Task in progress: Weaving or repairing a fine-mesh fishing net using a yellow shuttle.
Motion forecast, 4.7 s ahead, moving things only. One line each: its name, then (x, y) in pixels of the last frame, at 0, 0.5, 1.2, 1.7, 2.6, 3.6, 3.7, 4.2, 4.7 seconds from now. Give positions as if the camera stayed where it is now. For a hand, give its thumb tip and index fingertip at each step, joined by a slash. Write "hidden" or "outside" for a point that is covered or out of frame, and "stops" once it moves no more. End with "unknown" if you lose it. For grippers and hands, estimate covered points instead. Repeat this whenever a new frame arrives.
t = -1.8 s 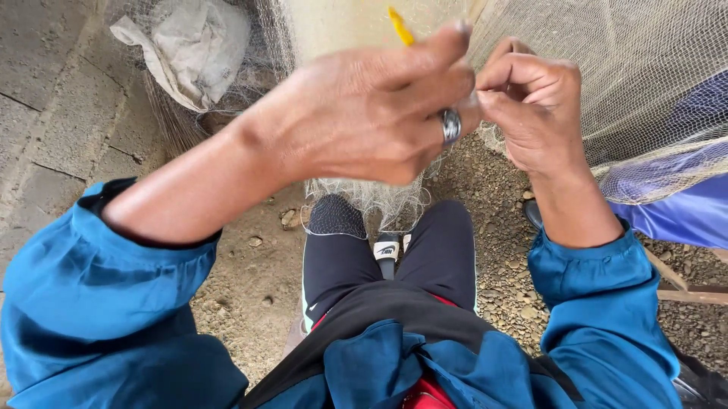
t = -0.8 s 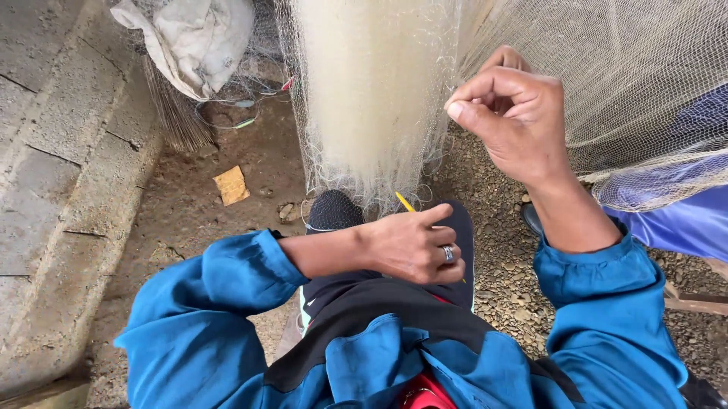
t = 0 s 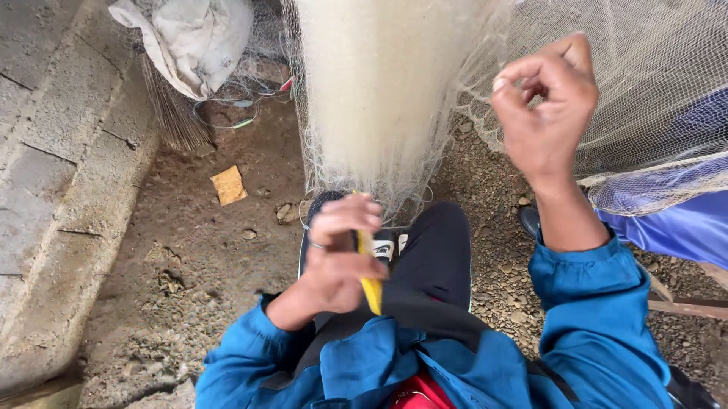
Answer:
yellow netting shuttle: (367, 267) (381, 224) (419, 283) (422, 91) (440, 294) (405, 133) (441, 114) (474, 102) (502, 80)
white fine-mesh fishing net: (449, 82) (442, 82) (450, 80) (460, 76) (451, 77) (445, 80) (444, 81) (451, 73) (447, 66)
left hand: (389, 259)/(386, 264) (380, 234)/(389, 205) (438, 295)/(442, 201) (429, 84)/(464, 66) (441, 290)/(447, 281) (406, 145)/(409, 125) (429, 122)/(434, 103) (443, 117)/(462, 93) (483, 93)/(486, 76)
right hand: (506, 80)/(505, 89) (519, 64)/(518, 77) (502, 78)/(495, 75) (522, 79)/(498, 92) (489, 80)/(476, 77) (526, 79)/(510, 100) (523, 81)/(503, 102) (528, 85)/(500, 109) (482, 107)/(473, 103)

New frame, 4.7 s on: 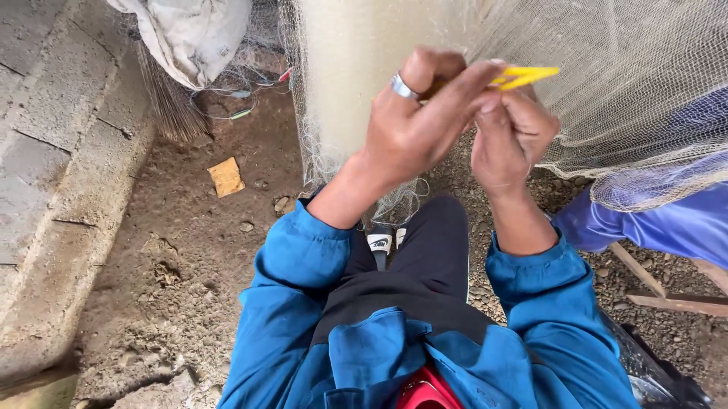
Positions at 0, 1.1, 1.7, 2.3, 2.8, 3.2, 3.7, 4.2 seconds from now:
yellow netting shuttle: (506, 77) (378, 134) (319, 254) (313, 253) (339, 254) (438, 299) (427, 289) (430, 291)
white fine-mesh fishing net: (449, 62) (442, 76) (440, 81) (439, 90) (439, 88) (432, 105) (430, 102) (422, 101)
left hand: (487, 90)/(491, 74) (468, 163)/(470, 169) (330, 256)/(338, 246) (378, 267)/(407, 246) (402, 292)/(438, 280) (521, 377)/(570, 379) (523, 356)/(566, 342) (521, 368)/(565, 359)
right hand: (484, 105)/(475, 101) (479, 87)/(460, 90) (481, 91)/(473, 79) (488, 100)/(481, 86) (498, 94)/(500, 90) (552, 96)/(566, 92) (509, 80)/(569, 51) (458, 104)/(489, 86)

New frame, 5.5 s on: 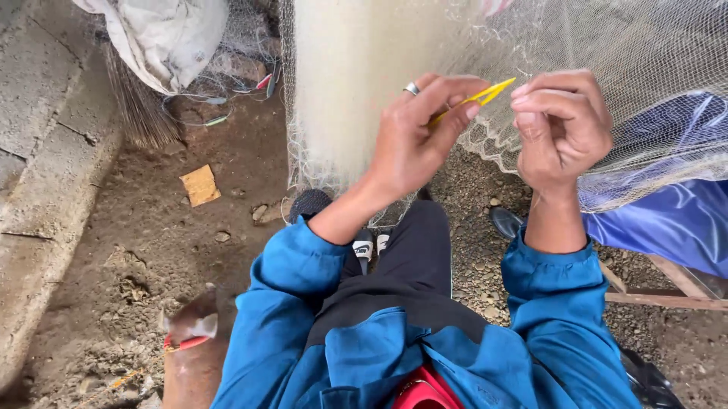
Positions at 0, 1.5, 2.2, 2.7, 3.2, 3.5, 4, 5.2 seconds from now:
yellow netting shuttle: (469, 101) (441, 111) (493, 98) (519, 81) (287, 212) (369, 219) (366, 234) (452, 88)
white fine-mesh fishing net: (444, 68) (452, 72) (457, 67) (458, 58) (452, 71) (453, 74) (460, 77) (471, 67)
left hand: (471, 108)/(481, 82) (441, 112)/(442, 77) (494, 104)/(499, 75) (553, 105)/(574, 88) (293, 215)/(312, 200) (362, 227)/(371, 197) (389, 234)/(411, 217) (461, 97)/(489, 75)
right hand: (521, 99)/(523, 102) (512, 98)/(510, 100) (513, 102)/(512, 104) (499, 105)/(505, 97) (498, 82)/(493, 81) (503, 77)/(498, 74) (507, 88)/(503, 79) (508, 87)/(511, 98)

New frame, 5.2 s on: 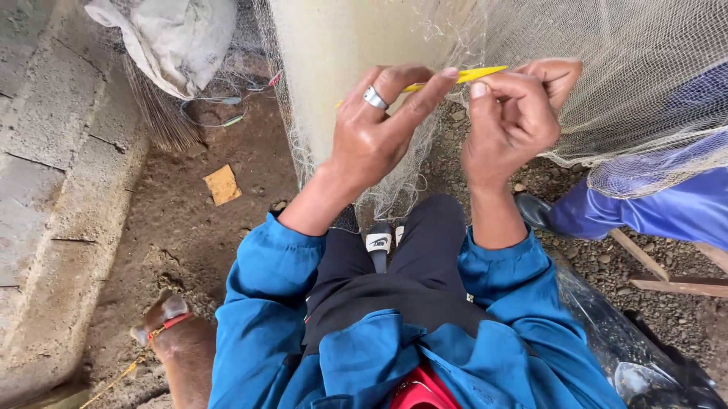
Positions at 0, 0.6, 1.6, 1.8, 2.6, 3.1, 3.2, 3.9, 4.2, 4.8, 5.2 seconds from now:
yellow netting shuttle: (419, 86) (537, 87) (350, 105) (366, 102) (384, 159) (349, 293) (214, 312) (380, 251) (389, 287) (404, 99) (409, 91)
white fine-mesh fishing net: (438, 62) (415, 53) (429, 70) (429, 68) (422, 82) (420, 78) (418, 77) (412, 79) (414, 77) (423, 67) (429, 59)
left hand: (432, 94)/(453, 72) (520, 77)/(515, 52) (423, 99)/(431, 86) (423, 93)/(428, 81) (409, 194)/(418, 185) (362, 279)/(357, 283) (253, 305)/(262, 311) (392, 259)/(423, 233) (365, 292)/(393, 270) (417, 90)/(435, 71) (429, 84)/(443, 69)
right hand: (478, 82)/(483, 93) (454, 78)/(478, 79) (479, 69)/(477, 74) (480, 65)/(476, 68) (467, 77)/(465, 78) (459, 71)/(461, 71) (460, 64)/(463, 66) (447, 77)/(454, 82) (466, 72)/(479, 70) (507, 59)/(499, 76) (506, 67)/(485, 81)

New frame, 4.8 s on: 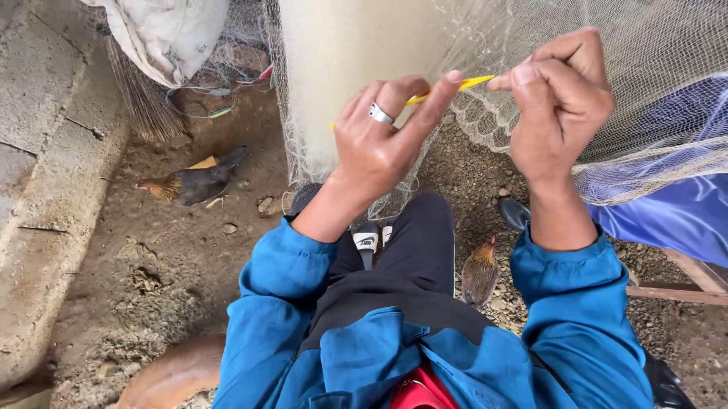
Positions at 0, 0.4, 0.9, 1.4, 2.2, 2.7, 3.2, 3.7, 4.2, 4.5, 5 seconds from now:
yellow netting shuttle: (419, 99) (424, 91) (444, 90) (476, 166) (295, 222) (313, 254) (300, 120) (356, 52) (371, 90) (393, 90) (404, 84)
white fine-mesh fishing net: (438, 68) (444, 60) (443, 61) (424, 75) (422, 81) (426, 83) (429, 82) (459, 65) (438, 68) (439, 64) (450, 60)
left hand: (431, 91)/(453, 72) (443, 86)/(461, 71) (455, 91)/(472, 85) (495, 219)/(496, 223) (291, 225)/(298, 210) (372, 262)/(400, 243) (299, 138)/(306, 115) (422, 55)/(422, 40) (399, 93)/(421, 68) (420, 100)/(439, 68) (428, 91)/(441, 74)
right hand: (522, 65)/(512, 81) (521, 72)/(498, 85) (517, 74)/(501, 87) (477, 75)/(451, 84) (484, 81)/(465, 63) (462, 82)/(460, 70) (477, 78)/(466, 67) (456, 85)/(456, 73) (496, 76)/(474, 90) (502, 78)/(477, 95) (494, 79)/(476, 100)

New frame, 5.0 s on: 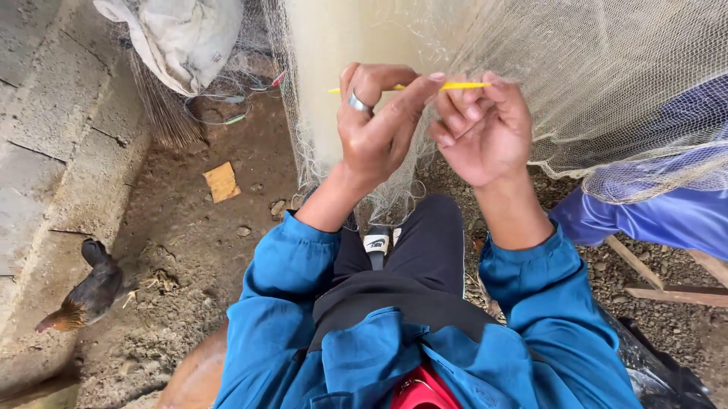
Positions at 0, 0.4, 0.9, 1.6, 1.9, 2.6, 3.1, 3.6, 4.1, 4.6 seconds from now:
yellow netting shuttle: (404, 87) (449, 81) (461, 83) (462, 125) (416, 204) (437, 289) (362, 240) (383, 261) (474, 335) (448, 335)
white fine-mesh fishing net: (449, 62) (449, 59) (446, 57) (430, 74) (432, 76) (429, 81) (422, 83) (432, 88) (419, 94) (399, 87)
left hand: (428, 94)/(440, 77) (464, 92)/(474, 88) (473, 91)/(470, 64) (474, 180)/(490, 171) (415, 194)/(426, 179) (439, 309)/(445, 308) (353, 250)/(370, 222) (393, 278)/(431, 253) (467, 340)/(504, 316) (444, 341)/(477, 316)
right hand: (494, 81)/(476, 102) (494, 85)/(489, 111) (471, 99)/(457, 100) (463, 69)/(445, 74) (467, 64)/(447, 69) (466, 81)/(453, 77) (478, 88)/(465, 77) (483, 94)/(483, 95) (504, 91)/(511, 92) (455, 87)/(472, 83)

